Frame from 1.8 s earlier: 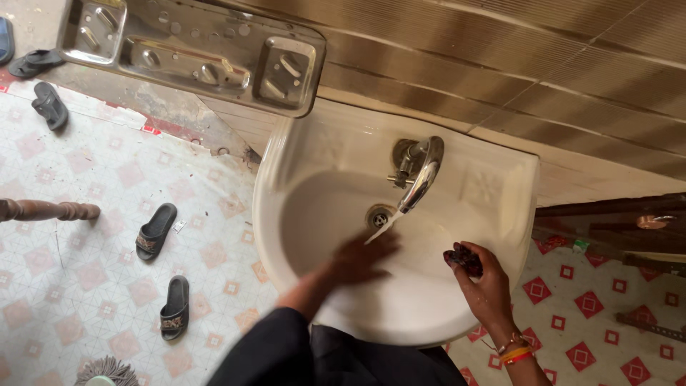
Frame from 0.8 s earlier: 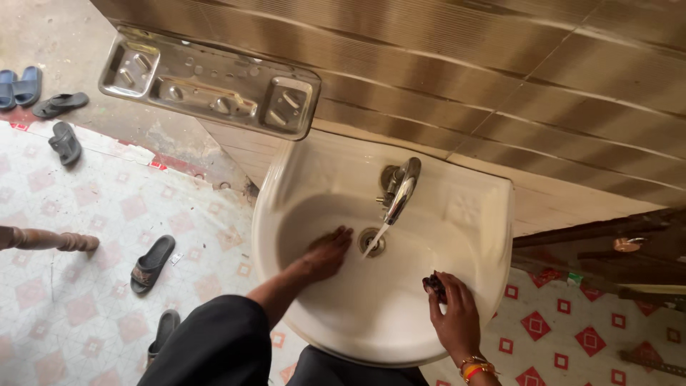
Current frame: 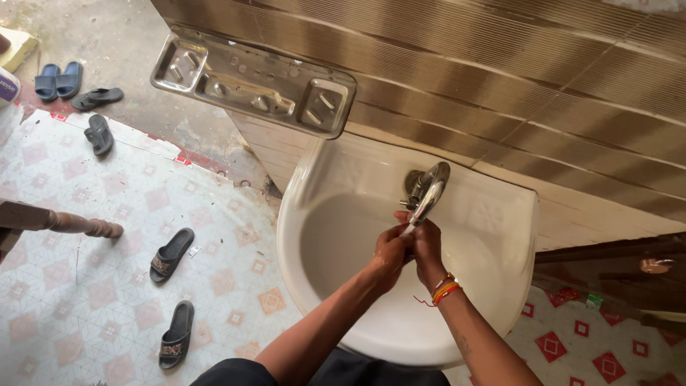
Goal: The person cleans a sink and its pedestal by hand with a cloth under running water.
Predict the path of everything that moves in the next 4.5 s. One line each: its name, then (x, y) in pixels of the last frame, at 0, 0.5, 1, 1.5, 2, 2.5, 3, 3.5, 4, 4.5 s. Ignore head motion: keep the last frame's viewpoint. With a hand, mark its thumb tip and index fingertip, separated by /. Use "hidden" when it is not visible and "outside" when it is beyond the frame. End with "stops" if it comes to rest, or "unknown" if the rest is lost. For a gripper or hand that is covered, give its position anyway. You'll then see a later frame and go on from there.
dark red patterned cloth: (424, 260) (404, 242) (399, 247) (394, 252) (407, 239) (400, 241) (399, 247) (417, 264) (427, 278) (426, 284)
left hand: (407, 233)/(411, 223) (393, 224)/(401, 226) (404, 232)/(404, 218) (385, 228)/(395, 236) (400, 227)/(396, 224) (392, 224)/(392, 232) (394, 222)/(390, 219) (417, 224)/(411, 218) (435, 241)/(427, 235) (418, 241)/(417, 233)
right hand: (411, 215)/(398, 216) (403, 216)/(386, 212) (411, 217)/(398, 222) (398, 246)/(394, 230) (431, 231)/(421, 231) (421, 234)/(413, 233) (404, 235)/(407, 238) (429, 242)/(422, 248) (438, 254)/(427, 262) (437, 261)/(425, 267)

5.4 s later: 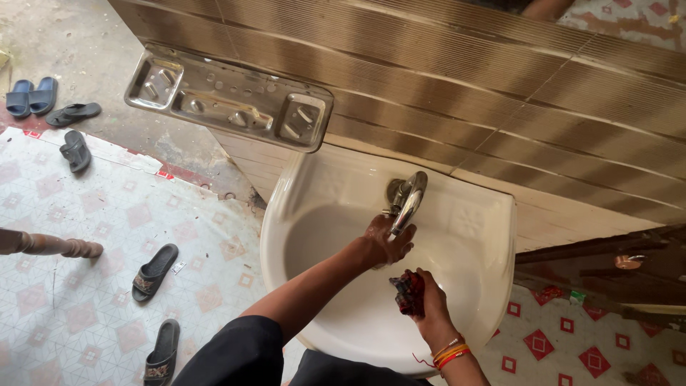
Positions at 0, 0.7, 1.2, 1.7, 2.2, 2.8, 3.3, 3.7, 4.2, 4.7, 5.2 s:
dark red patterned cloth: (408, 293) (381, 257) (382, 255) (394, 255) (441, 301) (471, 330) (423, 330) (390, 330) (356, 330) (388, 261) (383, 257)
left hand: (408, 249)/(411, 229) (371, 229)/(383, 247) (374, 232)/(387, 235) (391, 220)/(402, 238) (446, 329)/(439, 290) (380, 323)/(366, 298) (298, 307)/(277, 306) (297, 302)/(273, 303) stops
right hand: (420, 268)/(408, 275) (395, 250)/(390, 243) (390, 252)/(389, 242) (433, 272)/(417, 260) (455, 271)/(433, 276) (481, 301)/(472, 327) (422, 358)/(429, 360) (384, 361)/(382, 352) (360, 335)/(354, 319) (402, 235)/(388, 242) (386, 230)/(388, 248)

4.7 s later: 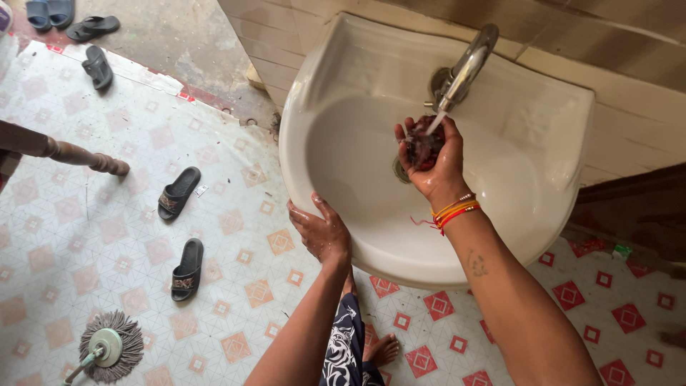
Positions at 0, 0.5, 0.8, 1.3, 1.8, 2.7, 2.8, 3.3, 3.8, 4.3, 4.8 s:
dark red patterned cloth: (423, 145) (417, 143) (419, 154) (451, 204) (448, 244) (569, 111) (568, 103) (544, 158) (478, 290) (381, 280) (467, 293)
left hand: (315, 194)/(289, 200) (314, 193)/(288, 199) (313, 194)/(288, 201) (320, 190)/(293, 194) (319, 188)/(292, 193) (317, 190)/(290, 199) (317, 189)/(288, 200) (317, 190)/(288, 200) (335, 206)/(287, 194) (306, 230)/(286, 194) (208, 243)/(174, 219)
right hand: (442, 113)/(426, 121) (423, 110)/(424, 131) (433, 121)/(421, 139) (450, 182)/(449, 183) (430, 234)/(450, 241) (564, 131)/(560, 121) (561, 114)/(565, 97) (541, 157)/(537, 149) (470, 280)/(477, 265) (381, 283)/(386, 273) (450, 274)/(463, 281)

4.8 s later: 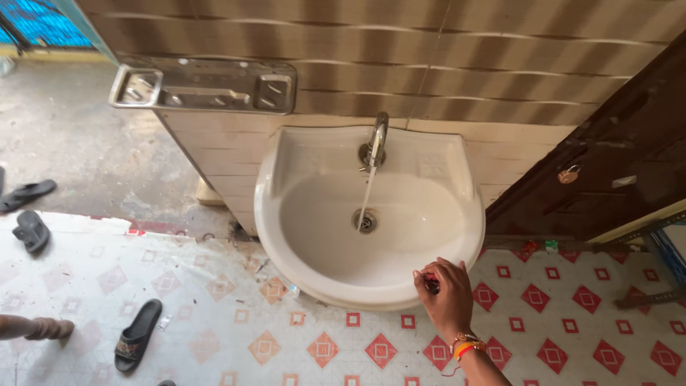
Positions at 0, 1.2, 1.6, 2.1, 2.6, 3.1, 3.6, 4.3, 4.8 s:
dark red patterned cloth: (432, 283) (410, 288) (326, 289) (340, 248) (310, 300) (361, 314) (339, 267) (315, 299) (298, 268)
left hand: (214, 307)/(184, 290) (297, 239)/(296, 229) (283, 248)/(276, 248) (297, 278)/(294, 260) (290, 280)/(293, 269) (292, 283)/(283, 275) (295, 282)/(284, 272) (271, 265)/(278, 247) (271, 244)/(278, 234)
right hand: (415, 273)/(426, 276) (412, 276)/(411, 279) (326, 273)/(325, 282) (331, 253)/(341, 260) (310, 302)/(314, 302) (353, 313)/(377, 312) (338, 263)/(356, 270) (314, 298)/(298, 297) (287, 268)/(278, 255)

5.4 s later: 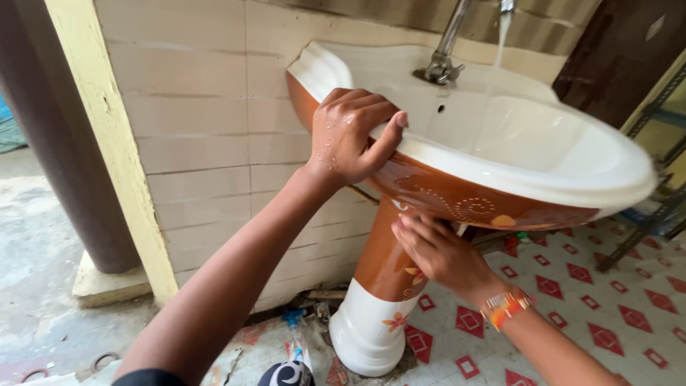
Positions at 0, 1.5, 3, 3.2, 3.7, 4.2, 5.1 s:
dark red patterned cloth: hidden hidden (629, 163) (575, 155) (523, 162) (578, 147) (554, 149)
left hand: (402, 117)/(392, 127) (412, 97)/(398, 114) (480, 139)/(447, 155) (480, 138)/(446, 156) (476, 135)/(446, 157) (474, 132)/(445, 155) (463, 136)/(436, 159)
right hand: (423, 247)/(405, 231) (369, 338)/(362, 323) (647, 135)/(624, 147) (592, 134)/(570, 153) (517, 141)/(507, 145) (563, 102)/(565, 147) (526, 72)/(539, 102)

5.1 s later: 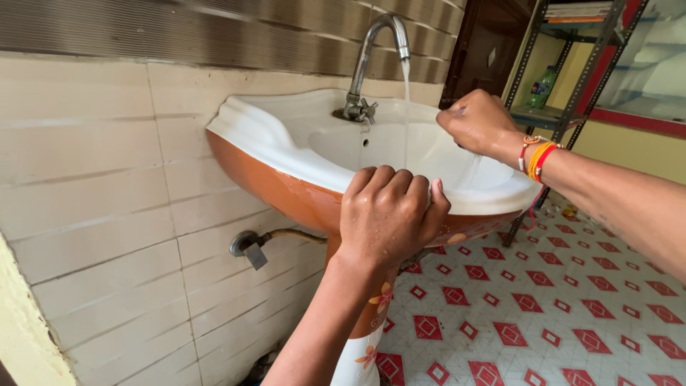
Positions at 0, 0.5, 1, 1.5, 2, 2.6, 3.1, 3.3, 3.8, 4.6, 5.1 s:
dark red patterned cloth: (482, 172) (472, 174) (512, 172) (509, 161) (507, 153) (505, 153) (510, 157) (510, 155) (509, 148) stops
left hand: (434, 181)/(413, 205) (434, 181)/(413, 205) (446, 174)/(425, 192) (523, 188)/(477, 199) (519, 229)/(471, 204) (511, 230)/(481, 191) (496, 244)/(502, 187) (491, 237)/(494, 187) (508, 230)/(489, 182) (492, 220)/(501, 164) (476, 213)/(523, 169)
right hand: (446, 114)/(462, 137) (451, 151)/(468, 166) (515, 163)/(499, 178) (516, 182)/(499, 182) (510, 131)/(499, 161) (504, 130)/(497, 161) (507, 132)/(501, 161) (506, 132)/(501, 161) (507, 126)/(500, 153) (512, 130)/(498, 150) (511, 135)/(498, 152)

